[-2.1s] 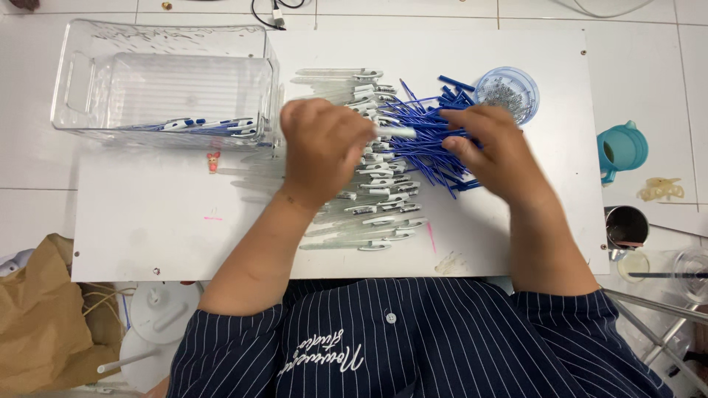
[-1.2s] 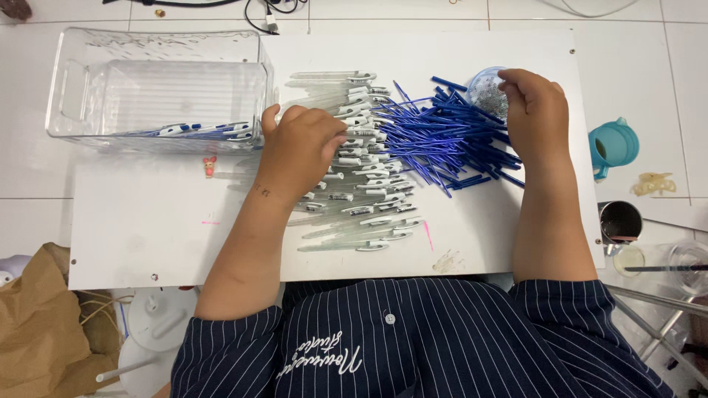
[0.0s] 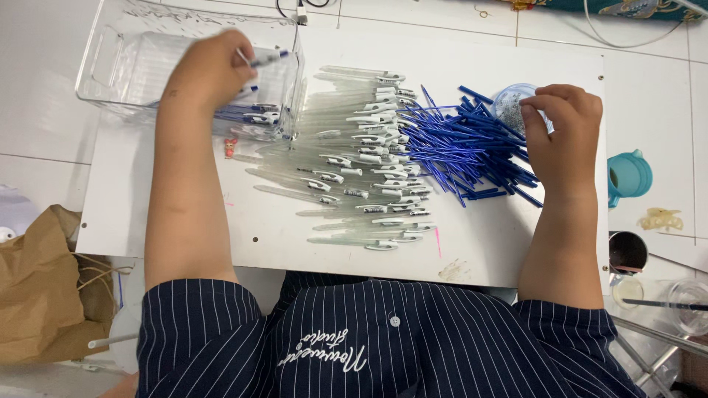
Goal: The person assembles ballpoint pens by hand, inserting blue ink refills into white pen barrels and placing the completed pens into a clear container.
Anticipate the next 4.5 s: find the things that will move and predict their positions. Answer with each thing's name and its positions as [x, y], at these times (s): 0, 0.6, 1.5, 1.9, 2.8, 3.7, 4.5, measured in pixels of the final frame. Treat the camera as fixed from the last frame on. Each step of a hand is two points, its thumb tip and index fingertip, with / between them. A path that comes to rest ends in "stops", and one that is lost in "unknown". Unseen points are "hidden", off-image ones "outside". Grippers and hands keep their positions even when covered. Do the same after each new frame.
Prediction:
clear ballpoint pen with white clip: [254, 62] [407, 144] stops
left hand: [251, 73]/[252, 62] [409, 151]/[415, 136] [404, 150]/[409, 138] [407, 151]/[411, 141] [403, 148]/[408, 138] stops
right hand: [528, 107]/[524, 103] [459, 146]/[453, 139] [473, 138]/[470, 137] [458, 136]/[461, 150] [462, 141]/[463, 140] [457, 141]/[453, 146] [461, 141]/[460, 143]

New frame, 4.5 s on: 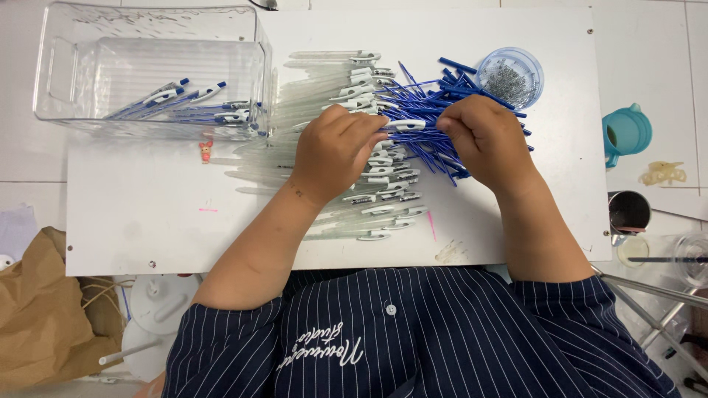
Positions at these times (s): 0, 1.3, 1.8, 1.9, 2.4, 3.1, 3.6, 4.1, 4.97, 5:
clear ballpoint pen with white clip: [384, 126] [386, 128] [368, 109] [369, 114] [375, 118] [374, 118] [380, 123] [375, 134] [376, 132] [373, 123]
left hand: [381, 131]/[384, 121] [381, 131]/[383, 123] [367, 117]/[366, 110] [365, 121]/[367, 114] [370, 125]/[372, 120] [366, 120]/[372, 114] [374, 127]/[377, 120] [368, 128]/[373, 127] [374, 130]/[380, 122] [369, 127]/[376, 116]
right hand: [443, 118]/[441, 120] [439, 119]/[437, 120] [485, 102]/[480, 101] [490, 103]/[486, 103] [470, 116]/[479, 87] [441, 121]/[444, 103] [431, 129]/[426, 123] [430, 121]/[427, 121] [445, 111]/[436, 108] [457, 99]/[448, 96]

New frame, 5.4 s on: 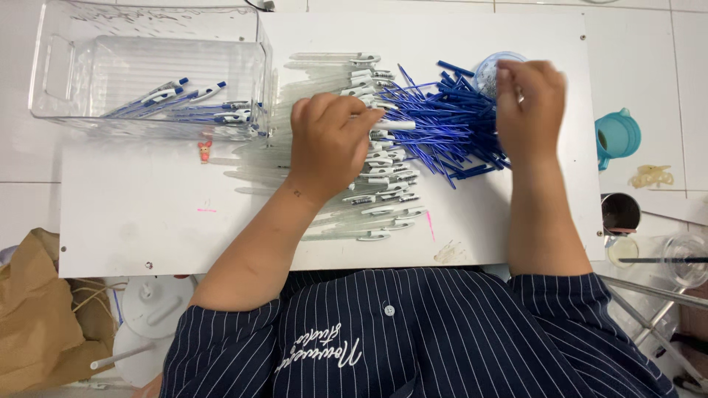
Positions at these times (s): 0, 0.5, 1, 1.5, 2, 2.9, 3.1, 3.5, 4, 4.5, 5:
clear ballpoint pen with white clip: [374, 125] [400, 161] [359, 130] hidden hidden hidden hidden hidden hidden hidden hidden
clear ballpoint pen with white clip: [194, 96] [194, 96] [194, 96] [196, 72] [199, 51] [394, 140] [392, 140] [387, 134] [382, 128] [385, 137] [367, 113]
left hand: [354, 129]/[380, 117] [386, 136]/[411, 137] [341, 125]/[357, 118] [250, 80]/[269, 57] [194, 50]/[196, 51] [387, 151]/[394, 132] [380, 152]/[390, 139] [378, 144]/[384, 134] [372, 139]/[374, 127] [378, 132]/[390, 138] [343, 110]/[363, 108]
right hand: [502, 71]/[495, 64] [424, 132]/[386, 162] [443, 112]/[427, 120] [472, 106]/[466, 110] [449, 123]/[445, 115] [443, 137]/[437, 127] [441, 133]/[433, 134] [494, 113]/[477, 133] [492, 104]/[493, 103] [406, 155]/[396, 145] [442, 128]/[437, 122]

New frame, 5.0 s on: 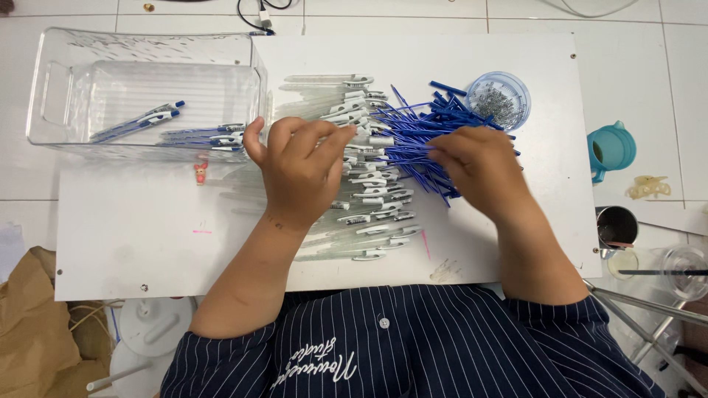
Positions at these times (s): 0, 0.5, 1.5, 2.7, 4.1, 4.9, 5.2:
clear ballpoint pen with white clip: [356, 140] [374, 152] hidden hidden hidden hidden hidden
clear ballpoint pen with white clip: [142, 124] [142, 124] [142, 124] [173, 111] [360, 160] [381, 166] [347, 161]
left hand: [334, 134]/[354, 133] [358, 148]/[378, 142] [333, 156]/[349, 143] [159, 118]/[175, 105] [359, 177]/[366, 161] [374, 148]/[389, 162] [356, 152]/[364, 164]
right hand: [434, 150]/[428, 143] [436, 141]/[428, 126] [518, 92]/[516, 90] [500, 98]/[498, 93] [474, 145]/[464, 163] [424, 166]/[392, 172] [402, 171]/[390, 184]

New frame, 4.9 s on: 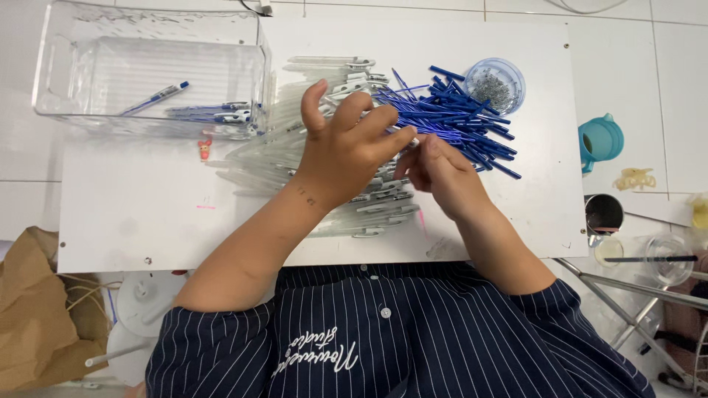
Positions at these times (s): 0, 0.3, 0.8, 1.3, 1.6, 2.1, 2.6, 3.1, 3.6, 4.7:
clear ballpoint pen with white clip: [396, 138] [364, 131] [332, 126] [358, 129] [356, 128] [370, 145] hidden hidden hidden hidden
clear ballpoint pen with white clip: [155, 99] [155, 99] [155, 99] [155, 99] [155, 99] [155, 99] [155, 99] [172, 64] [386, 156] [388, 170]
blue ink refill: hidden [406, 155] [427, 142] [418, 142] hidden hidden hidden hidden hidden hidden
left hand: [390, 120]/[404, 133] [371, 124]/[379, 135] [321, 129]/[338, 123] [361, 133]/[372, 118] [364, 133]/[374, 115] [376, 150]/[387, 133] [311, 107]/[319, 91] [169, 68]/[156, 64] [392, 165]/[397, 145] [394, 186]/[394, 151]
right hand: [434, 142]/[402, 149] [412, 147]/[400, 160] [458, 137]/[452, 139] [448, 144]/[443, 145] [450, 138]/[455, 122] [439, 135]/[434, 133] [510, 85]/[511, 81] [520, 82]/[517, 86] [423, 151]/[416, 144] [428, 156]/[431, 166]

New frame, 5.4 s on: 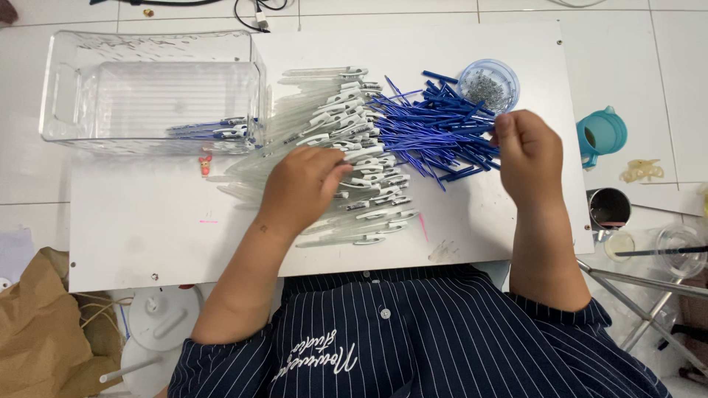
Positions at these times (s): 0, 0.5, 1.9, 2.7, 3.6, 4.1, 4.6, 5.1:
clear ballpoint pen with white clip: [346, 159] [341, 151] [394, 162] [321, 149] hidden hidden hidden hidden
clear ballpoint pen with white clip: hidden hidden hidden hidden [212, 124] [206, 97] [379, 126] [370, 136]
left hand: [346, 170]/[344, 160] [339, 161]/[340, 153] [404, 139]/[409, 149] [315, 155]/[323, 139] [212, 140]/[214, 116] [216, 99]/[216, 101] [376, 137]/[384, 117] [368, 142]/[376, 128]
right hand: [507, 112]/[493, 134] [505, 107]/[492, 124] [447, 129]/[406, 157] [467, 96]/[466, 93] [496, 90]/[493, 91] [487, 94]/[480, 91] [418, 116]/[411, 110] [408, 131]/[405, 144]

